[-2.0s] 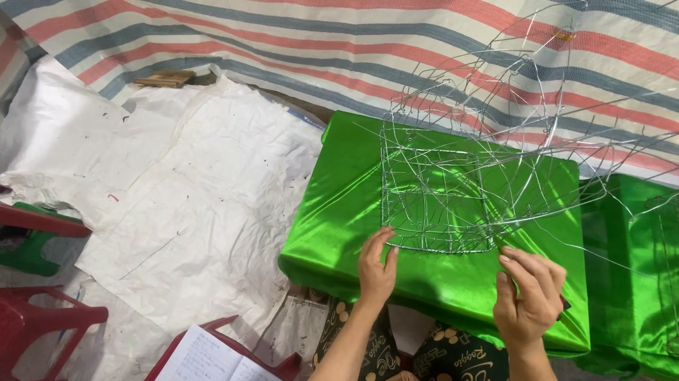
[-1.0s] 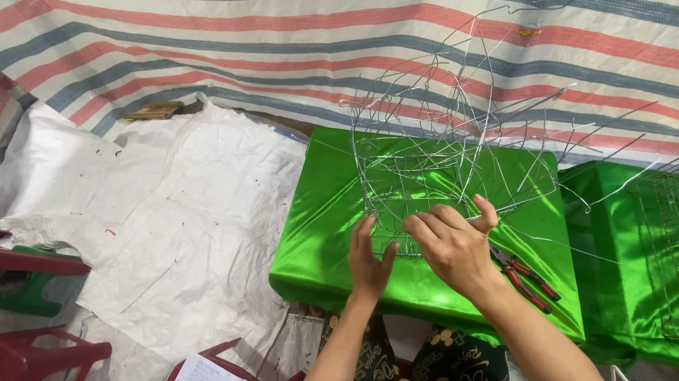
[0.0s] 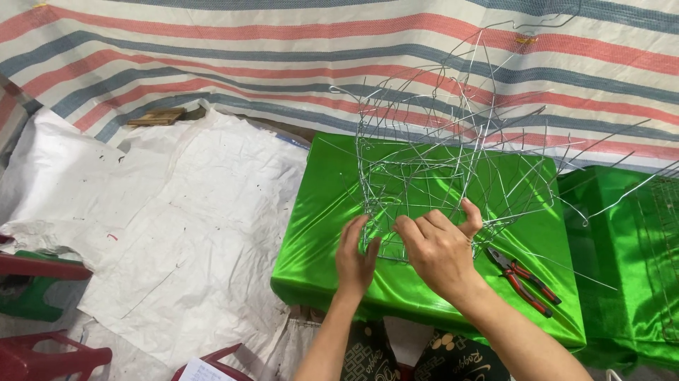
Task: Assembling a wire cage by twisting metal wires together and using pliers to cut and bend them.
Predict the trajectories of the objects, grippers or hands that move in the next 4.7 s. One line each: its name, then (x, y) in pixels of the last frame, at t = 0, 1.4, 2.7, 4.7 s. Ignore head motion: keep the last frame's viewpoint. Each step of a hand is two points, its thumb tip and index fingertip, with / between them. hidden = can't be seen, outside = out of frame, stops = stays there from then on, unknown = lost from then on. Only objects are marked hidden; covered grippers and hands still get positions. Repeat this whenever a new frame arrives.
left hand: (379, 237)/(368, 217) (347, 246)/(335, 234) (362, 253)/(359, 246) (395, 353)/(393, 348)
right hand: (411, 220)/(404, 229) (414, 293)/(412, 281) (409, 286)/(408, 280) (458, 341)/(452, 330)

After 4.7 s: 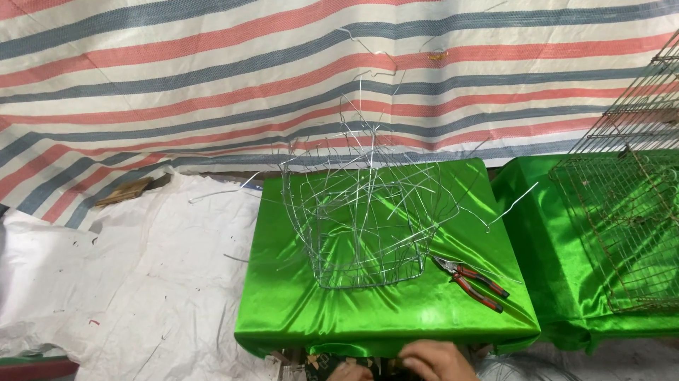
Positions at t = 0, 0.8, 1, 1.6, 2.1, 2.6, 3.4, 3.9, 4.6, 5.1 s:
unfinished silver wire cage: (366, 212) (359, 209) (356, 208) (358, 206) (356, 206) (356, 208) (354, 206) (350, 208) (344, 207) (338, 211)
left hand: (373, 378)/(372, 374) (346, 273)/(331, 258) (347, 262)/(332, 249) (334, 265)/(333, 251) (340, 265)/(337, 262) (341, 257)/(339, 252) (409, 257)/(410, 243) (420, 231)/(409, 240) (422, 224)/(423, 216) (408, 231)/(412, 229)
right hand: (410, 355)/(405, 345) (367, 250)/(369, 238) (355, 260)/(370, 247) (362, 258)/(388, 256) (356, 263)/(386, 260) (358, 258)/(390, 258) (465, 221)/(471, 203) (444, 221)/(459, 218) (450, 222)/(449, 231) (522, 220)/(521, 212)

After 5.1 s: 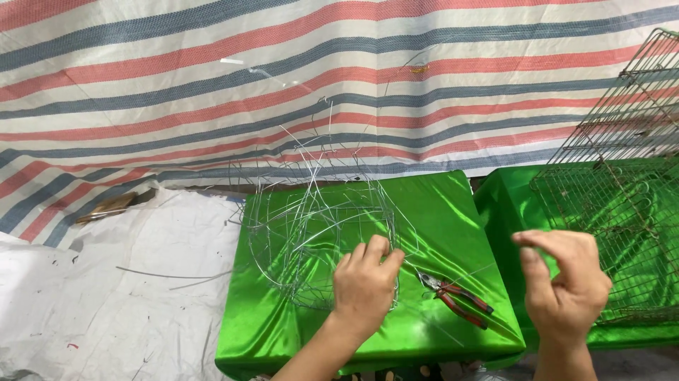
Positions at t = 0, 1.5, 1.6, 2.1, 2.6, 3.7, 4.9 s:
unfinished silver wire cage: (324, 230) (329, 226) (329, 226) (330, 230) (333, 230) (321, 243) (309, 241)
left hand: (392, 255)/(396, 253) (393, 270)/(394, 265) (391, 271)/(398, 260) (269, 289)/(243, 272) (286, 285)/(268, 257) (308, 309)/(318, 303) (326, 320)/(326, 318)
right hand: (506, 246)/(505, 237) (397, 269)/(420, 252) (403, 269)/(422, 251) (414, 268)/(413, 255) (441, 324)/(433, 305) (334, 298)/(327, 278) (307, 284)/(307, 264)

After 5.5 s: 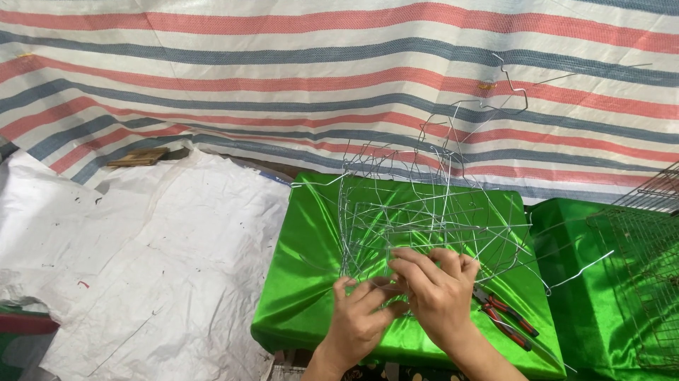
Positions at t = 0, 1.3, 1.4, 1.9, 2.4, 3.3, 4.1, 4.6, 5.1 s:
left hand: (401, 305)/(407, 307) (387, 304)/(387, 294) (384, 302)/(382, 286) (398, 312)/(385, 263) (394, 295)/(390, 293) (388, 291)/(373, 260) (386, 285)/(383, 278) (381, 297)/(377, 279) (359, 300)/(359, 279)
right hand: (392, 264)/(394, 262) (389, 272)/(389, 263) (389, 271)/(387, 257) (385, 281)/(381, 275) (383, 287)/(371, 282) (386, 295)/(382, 289) (402, 356)/(403, 344) (387, 300)/(388, 280) (390, 282)/(381, 273)

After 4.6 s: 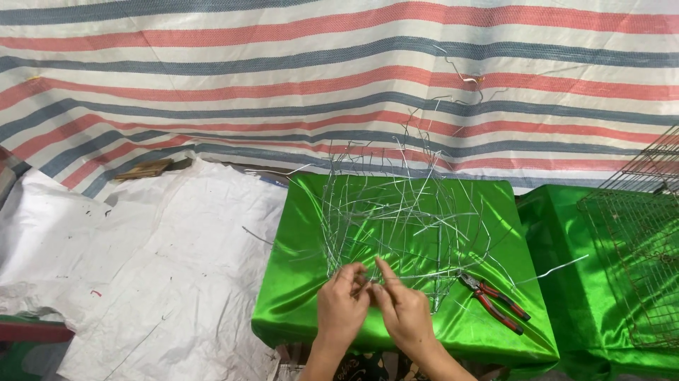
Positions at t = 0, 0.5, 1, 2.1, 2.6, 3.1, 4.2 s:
left hand: (369, 286)/(365, 269) (347, 289)/(345, 269) (352, 290)/(351, 264) (355, 284)/(349, 271) (370, 284)/(355, 269) (349, 298)/(351, 288) (350, 283)/(356, 270)
right hand: (374, 288)/(374, 269) (375, 271)/(367, 262) (368, 290)/(359, 263) (370, 282)/(360, 274) (363, 294)/(348, 286) (364, 288)/(358, 299) (355, 288)/(358, 301)

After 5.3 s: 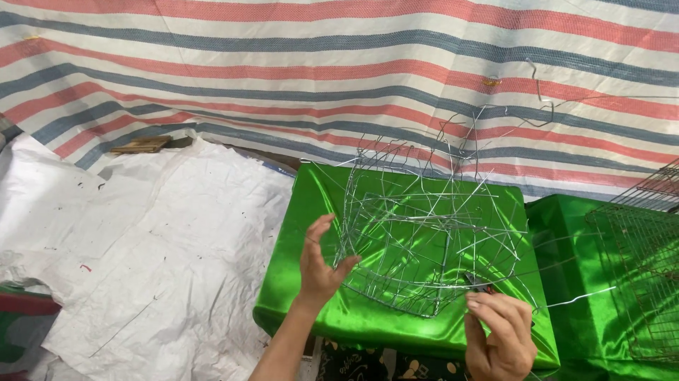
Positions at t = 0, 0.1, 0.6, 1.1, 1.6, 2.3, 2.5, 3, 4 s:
unfinished silver wire cage: (405, 228) (407, 226) (407, 214) (409, 214) (408, 211) stops
left hand: (357, 255)/(332, 226) (368, 245)/(342, 213) (363, 224)/(340, 207) (364, 259)/(355, 242) (374, 259)/(353, 246) (370, 241)/(349, 245) (360, 239)/(345, 236) (353, 237)/(340, 220) (362, 245)/(351, 235)
right hand: (463, 311)/(471, 304) (474, 313)/(479, 306) (505, 266)/(509, 253) (501, 251)/(505, 247) (494, 243)/(484, 244) (490, 237)/(483, 232) stops

